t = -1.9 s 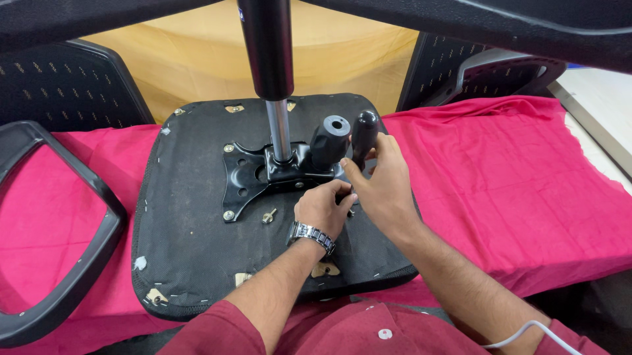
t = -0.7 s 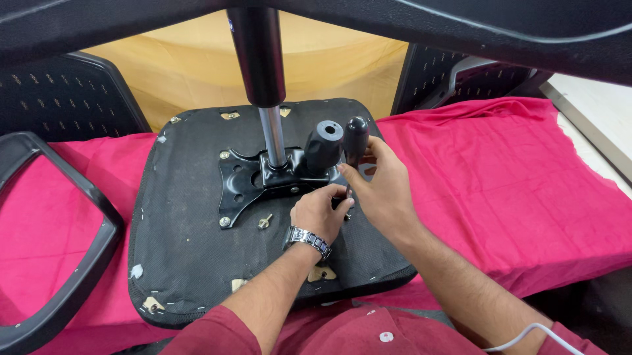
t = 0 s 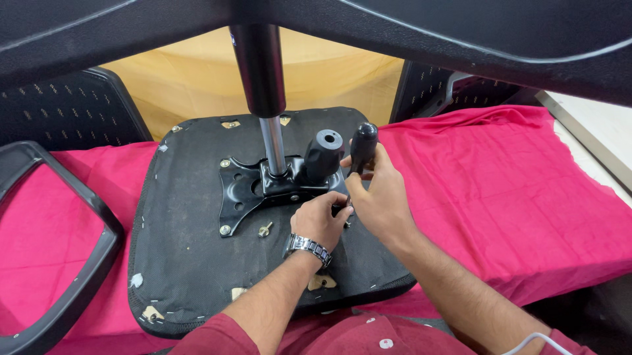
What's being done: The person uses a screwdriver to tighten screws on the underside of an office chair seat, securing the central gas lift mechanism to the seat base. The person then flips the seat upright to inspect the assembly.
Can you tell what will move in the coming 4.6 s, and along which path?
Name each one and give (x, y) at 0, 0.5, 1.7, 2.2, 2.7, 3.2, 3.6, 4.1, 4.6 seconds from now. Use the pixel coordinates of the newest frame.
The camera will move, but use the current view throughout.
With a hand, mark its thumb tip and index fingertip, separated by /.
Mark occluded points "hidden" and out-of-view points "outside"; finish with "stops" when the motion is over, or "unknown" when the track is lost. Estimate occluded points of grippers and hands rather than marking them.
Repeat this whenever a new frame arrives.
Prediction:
black-handled screwdriver: (361, 152) (359, 153) (345, 159) (350, 159) (354, 154) (356, 152) (353, 155) (349, 155) (356, 148)
right hand: (353, 175)/(356, 155) (349, 172)/(356, 149) (339, 180)/(349, 166) (338, 175)/(350, 159) (341, 175)/(356, 156) (343, 171)/(355, 155) (340, 175)/(353, 157) (340, 176)/(352, 151) (350, 169)/(356, 148)

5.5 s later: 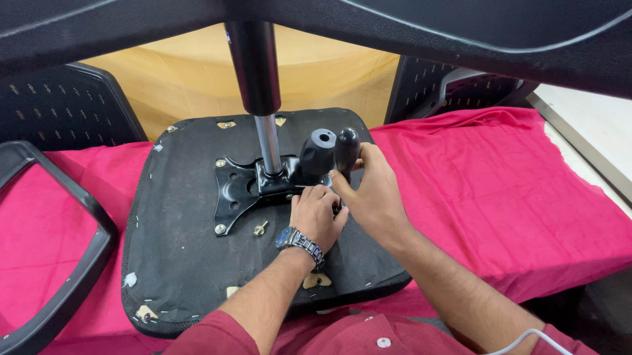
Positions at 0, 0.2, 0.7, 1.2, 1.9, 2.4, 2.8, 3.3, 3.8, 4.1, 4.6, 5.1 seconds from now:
black-handled screwdriver: (346, 155) (339, 153) (350, 152) (352, 149) (340, 151) (351, 153) (357, 157) (357, 166) (362, 165) (352, 172) (357, 165) (347, 164)
left hand: (345, 211)/(337, 207) (346, 211)/(336, 206) (346, 213)/(340, 193) (347, 212)/(340, 210) (348, 212)/(340, 205) (345, 209)/(339, 209) (346, 211)/(340, 208) (346, 210)/(340, 207) (346, 211)/(338, 209) (348, 212)/(336, 205) stops
right hand: (335, 172)/(350, 155) (332, 175)/(343, 151) (334, 174)/(348, 161) (338, 167)/(350, 156) (336, 178)/(342, 153) (343, 173)/(349, 157) (348, 176)/(352, 154) (337, 177)/(353, 165) (348, 178)/(353, 160) (331, 182)/(350, 171) (347, 178)/(352, 159) (338, 183)/(349, 157)

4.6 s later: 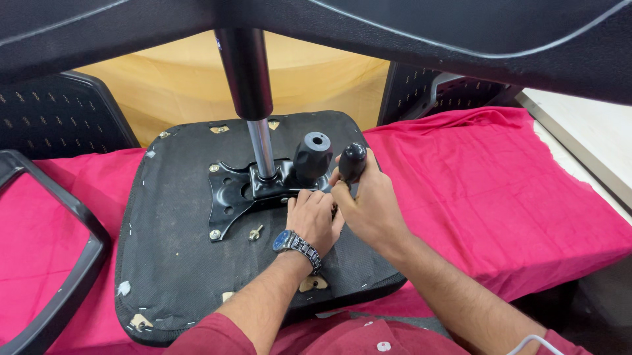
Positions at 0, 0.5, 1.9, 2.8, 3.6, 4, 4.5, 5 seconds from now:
right hand: (341, 181)/(346, 161) (332, 186)/(343, 159) (336, 183)/(343, 158) (323, 183)/(342, 171) (334, 183)/(340, 159) (326, 181)/(344, 168) stops

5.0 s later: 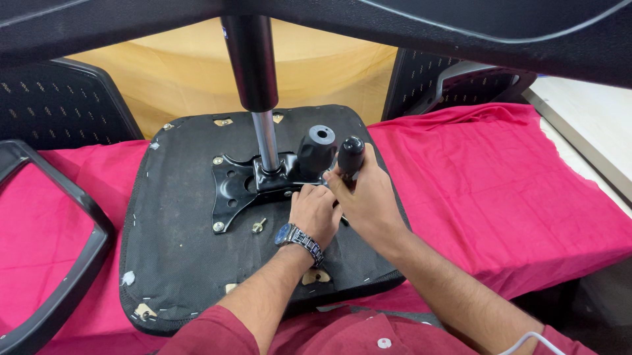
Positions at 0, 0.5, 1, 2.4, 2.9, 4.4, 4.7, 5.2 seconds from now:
right hand: (327, 174)/(346, 164) (336, 176)/(348, 158) (337, 175)/(343, 155) (336, 169)/(343, 147) (329, 175)/(349, 151) (332, 176)/(341, 151) (328, 177)/(348, 157) (335, 177)/(350, 164)

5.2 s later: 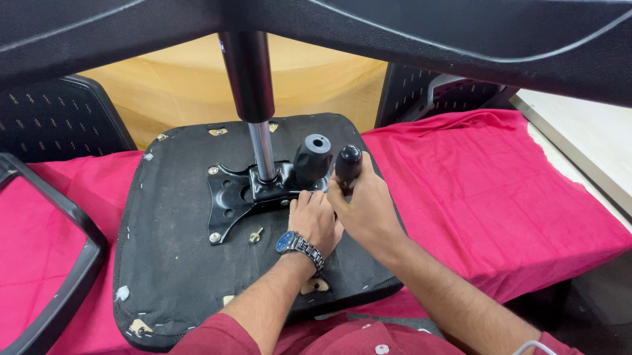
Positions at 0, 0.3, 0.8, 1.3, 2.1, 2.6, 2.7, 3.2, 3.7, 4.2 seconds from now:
right hand: (331, 184)/(346, 171) (327, 184)/(342, 166) (326, 187)/(344, 169) (323, 183)/(347, 161) (331, 182)/(340, 153) (326, 186)/(340, 167) (332, 184)/(339, 165) (328, 189)/(339, 165) (326, 188)/(343, 167) (323, 190)/(340, 172)

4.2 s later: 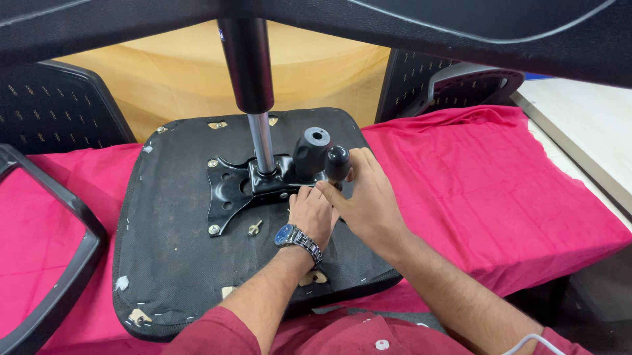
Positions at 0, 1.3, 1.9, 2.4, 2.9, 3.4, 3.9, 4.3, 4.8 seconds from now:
black-handled screwdriver: (337, 167) (345, 162) (348, 167) (343, 171) (352, 176) (352, 177) (349, 177) (370, 171) (371, 172)
right hand: (322, 184)/(340, 167) (327, 179)/(342, 159) (334, 185)/(340, 166) (332, 188)/(337, 159) (335, 183)/(345, 167) (333, 186)/(342, 172) (333, 192)/(341, 172) (345, 177)/(362, 165) (346, 179)/(361, 169)

